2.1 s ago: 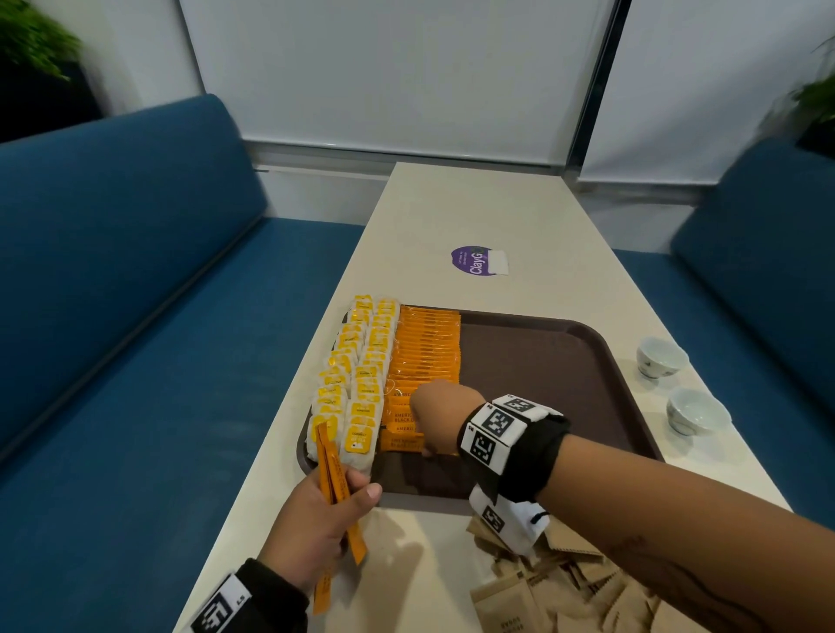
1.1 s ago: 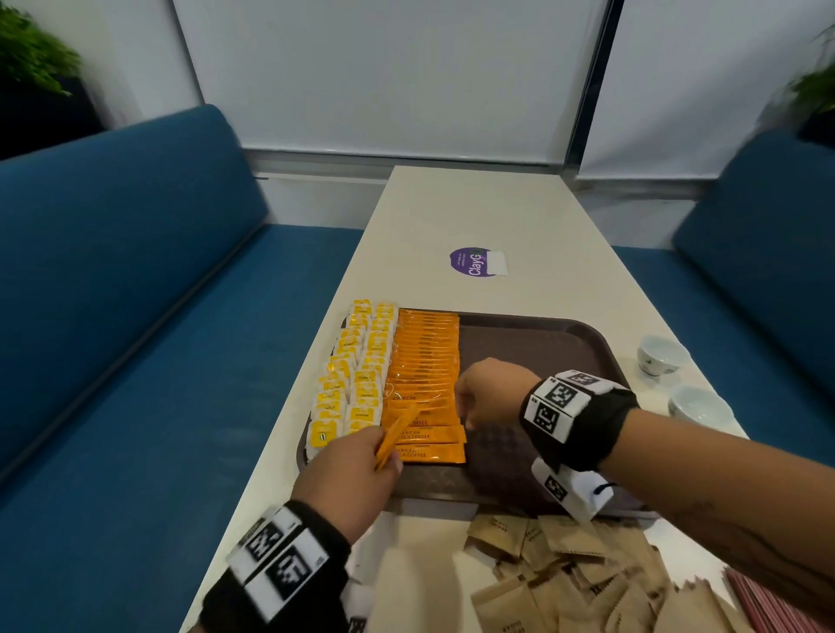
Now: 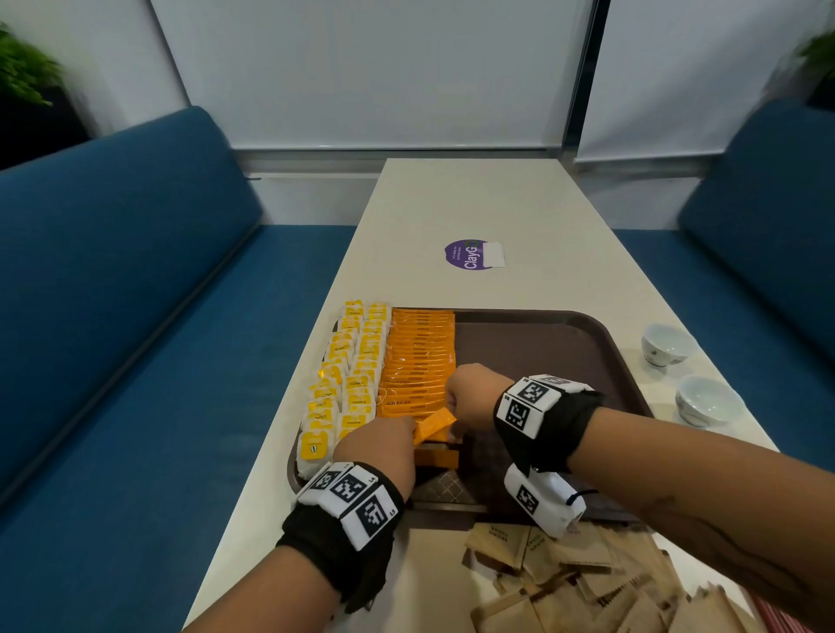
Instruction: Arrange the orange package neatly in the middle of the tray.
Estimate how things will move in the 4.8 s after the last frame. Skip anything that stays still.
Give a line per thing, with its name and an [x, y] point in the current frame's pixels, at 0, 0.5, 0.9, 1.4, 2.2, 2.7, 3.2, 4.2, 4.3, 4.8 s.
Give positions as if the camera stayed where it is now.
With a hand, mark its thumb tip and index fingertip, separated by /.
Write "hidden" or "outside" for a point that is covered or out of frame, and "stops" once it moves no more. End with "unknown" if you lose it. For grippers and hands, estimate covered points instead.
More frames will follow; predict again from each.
bunch of orange stick packets: [432, 426] [431, 405] [416, 393] [338, 505] [307, 505] [305, 515] [303, 518] stops
orange stick packet: hidden hidden hidden [362, 520] [420, 459] [418, 474] [415, 462] [400, 451] stops
left hand: [397, 446]/[408, 431] [397, 418]/[405, 408] [415, 414]/[408, 408] [389, 485]/[404, 464] [351, 481]/[344, 483] [350, 497]/[342, 497] [346, 503]/[340, 501] [349, 510]/[341, 508] [348, 509]/[340, 506] [347, 504]/[343, 507]
right hand: [449, 430]/[467, 422] [457, 417]/[448, 405] [467, 403]/[455, 397] [399, 460]/[405, 457] [458, 469]/[458, 449] [430, 472]/[428, 438] [430, 461]/[417, 430] [419, 450]/[430, 424] [418, 450]/[426, 419] [410, 455]/[425, 398]

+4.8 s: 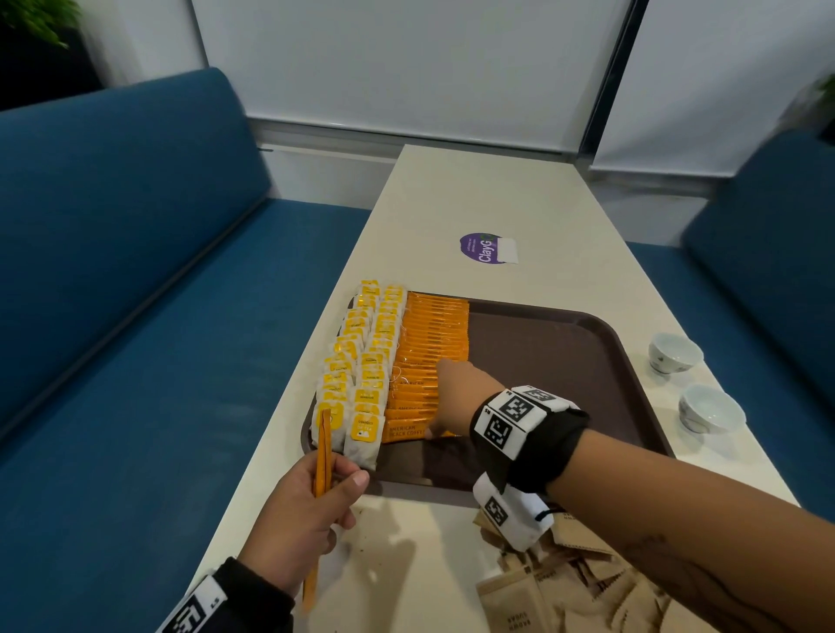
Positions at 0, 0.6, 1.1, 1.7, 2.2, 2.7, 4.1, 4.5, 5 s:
bunch of orange stick packets: [321, 488] [338, 486] [335, 488] [332, 490] [349, 507] [399, 495] [344, 483] [349, 479] [352, 475]
orange stick packet: hidden hidden hidden hidden hidden [447, 497] [426, 438] stops
left hand: [363, 474]/[359, 477] [371, 465]/[376, 474] [369, 465]/[374, 473] [366, 469]/[371, 476] [373, 464]/[397, 466] [454, 505]/[454, 477] [361, 471]/[390, 465] [365, 473]/[394, 467] [367, 455]/[399, 457]
right hand: [422, 434]/[438, 381] [429, 432]/[428, 425] [426, 429]/[435, 412] [415, 431]/[438, 397] [412, 401]/[434, 396] [453, 468]/[456, 446] [452, 430]/[462, 421] [443, 435]/[454, 421] [447, 420]/[434, 410]

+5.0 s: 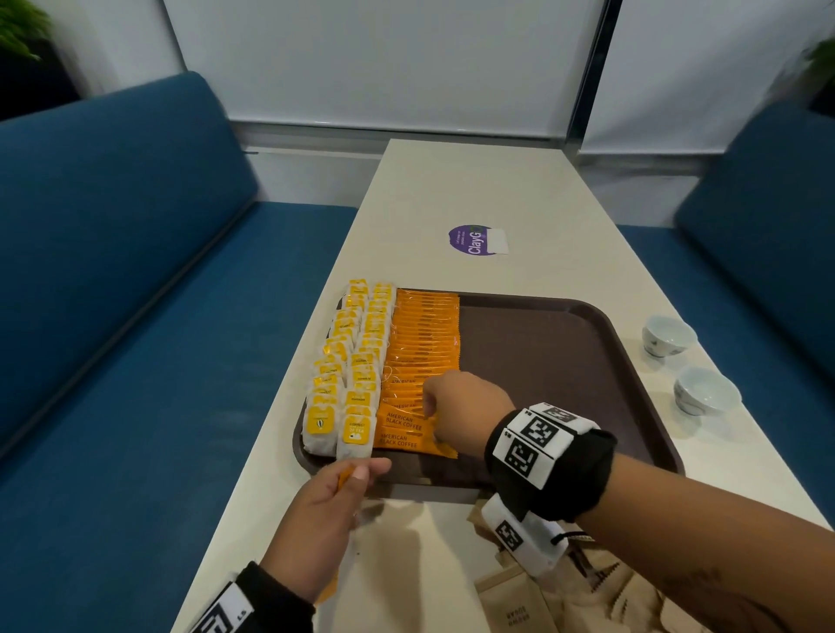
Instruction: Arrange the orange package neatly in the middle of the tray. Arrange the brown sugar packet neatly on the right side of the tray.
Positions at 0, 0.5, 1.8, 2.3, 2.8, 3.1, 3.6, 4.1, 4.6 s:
bunch of orange stick packets: [343, 479] [380, 458] [417, 452] stops
pile of brown sugar packets: [581, 590] [581, 590] [581, 590] [581, 590] [581, 590] [581, 590] [581, 590] outside outside
left hand: [357, 457]/[390, 457] [353, 403]/[389, 388] [391, 461]/[411, 439] [406, 478]/[412, 452] [416, 497]/[414, 455] [419, 498]/[412, 453] [425, 493]/[421, 451] outside/[569, 559] outside/[616, 632]
right hand: [439, 417]/[426, 408] [402, 490]/[409, 475] [421, 450]/[430, 432] [425, 441]/[419, 423] [428, 450]/[398, 414] [428, 447]/[406, 414] [490, 366]/[489, 338] outside/[664, 537] outside/[638, 604]

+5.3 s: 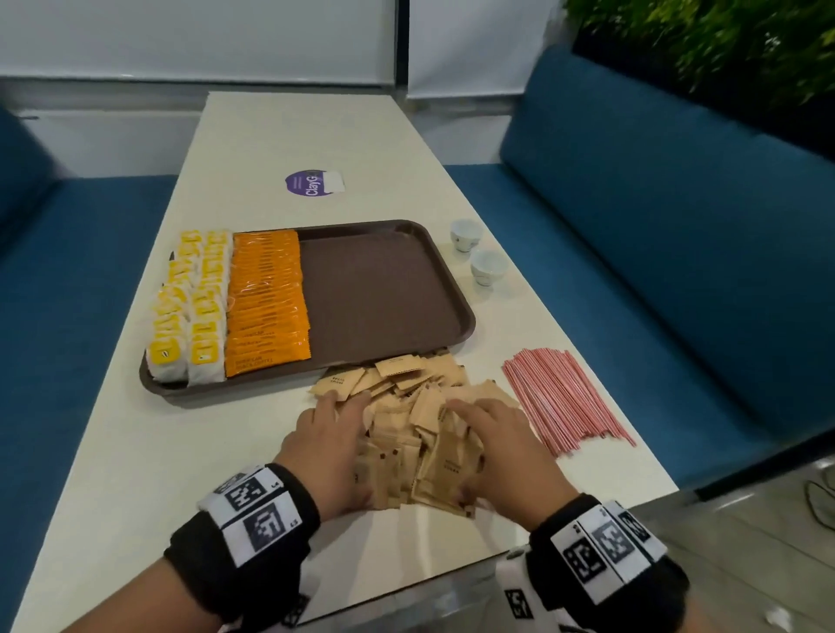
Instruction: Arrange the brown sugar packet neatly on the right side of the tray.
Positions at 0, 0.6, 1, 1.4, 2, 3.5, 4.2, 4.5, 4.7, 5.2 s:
pile of brown sugar packets: [412, 433] [407, 432] [407, 431] [405, 430] [390, 428] stops
stack of brown sugar packets: hidden hidden hidden hidden hidden [340, 319] [317, 346] [319, 363] [318, 367] [345, 349]
brown sugar packet: hidden hidden hidden hidden hidden hidden hidden hidden [386, 406] [368, 324]
left hand: [379, 487]/[366, 385] [390, 477]/[361, 375] [386, 469]/[374, 388] [388, 457]/[383, 401] [388, 449]/[380, 384] [360, 317]/[360, 302] [323, 335]/[327, 329] [322, 355]/[323, 343] [322, 360]/[316, 341] [315, 306]/[352, 312]
right hand: [450, 488]/[441, 395] [439, 488]/[421, 384] [424, 464]/[405, 376] [415, 451]/[393, 382] [390, 435]/[370, 402] [349, 350]/[346, 325] [394, 426]/[381, 357] [398, 413]/[373, 375] [393, 402]/[379, 384] [357, 332]/[361, 325]

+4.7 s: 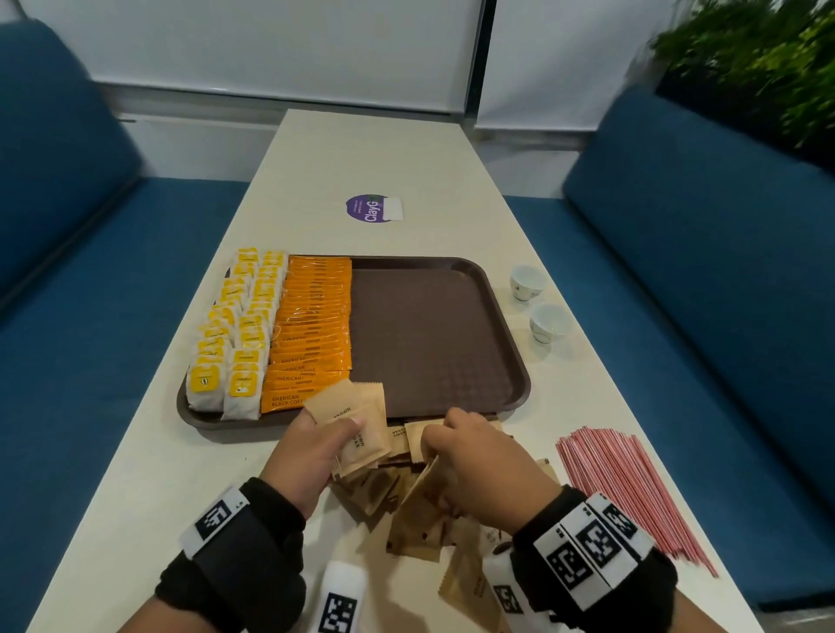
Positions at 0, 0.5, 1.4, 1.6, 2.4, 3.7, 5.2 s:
stack of brown sugar packets: [355, 420] [388, 416] [363, 404] [336, 376] [331, 379] [348, 397] [327, 391]
brown sugar packet: [425, 489] [421, 400] [400, 295] [393, 246] [365, 267] [360, 252] [360, 252]
brown sugar packet: hidden hidden hidden hidden hidden [349, 341] [375, 278]
left hand: [360, 414]/[357, 390] [363, 364]/[401, 373] [362, 393]/[357, 364] [338, 365]/[334, 338] [333, 370]/[330, 344] [340, 367]/[342, 353] [320, 368]/[321, 373]
right hand: [431, 476]/[418, 452] [404, 395]/[409, 388] [411, 306]/[413, 316] [402, 247]/[405, 257] [371, 276]/[378, 274] [357, 346]/[361, 339] [377, 265]/[393, 274]

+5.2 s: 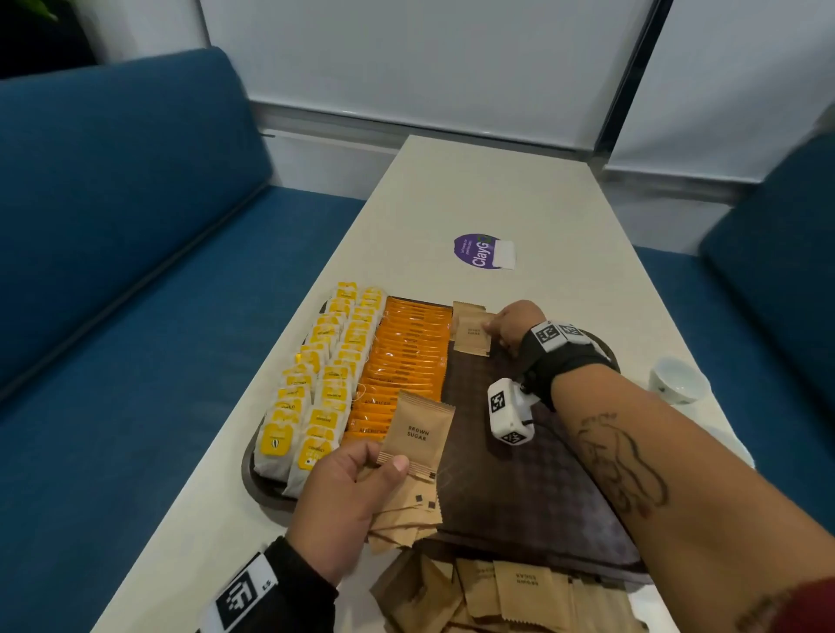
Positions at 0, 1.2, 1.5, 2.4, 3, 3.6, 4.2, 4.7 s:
stack of brown sugar packets: [407, 496] [436, 567] [421, 534] [403, 513] [402, 512] [420, 564] [422, 505] [413, 500]
brown sugar packet: [419, 431] [457, 474] [497, 405] [467, 339] stops
brown sugar packet: hidden hidden hidden [386, 493] [384, 492] [411, 531] [479, 380] [468, 347]
left hand: [403, 462]/[404, 471] [438, 510]/[442, 522] [422, 510]/[425, 508] [407, 498]/[400, 457] [407, 497]/[392, 440] [443, 563]/[419, 481] [424, 504]/[415, 451] [414, 502]/[409, 454]
right hand: [480, 323]/[497, 334] [461, 488]/[463, 482] [515, 403]/[507, 400] [474, 333]/[480, 338] [480, 336]/[488, 340] [424, 529]/[445, 518] [493, 367]/[493, 376] [480, 338]/[480, 347]

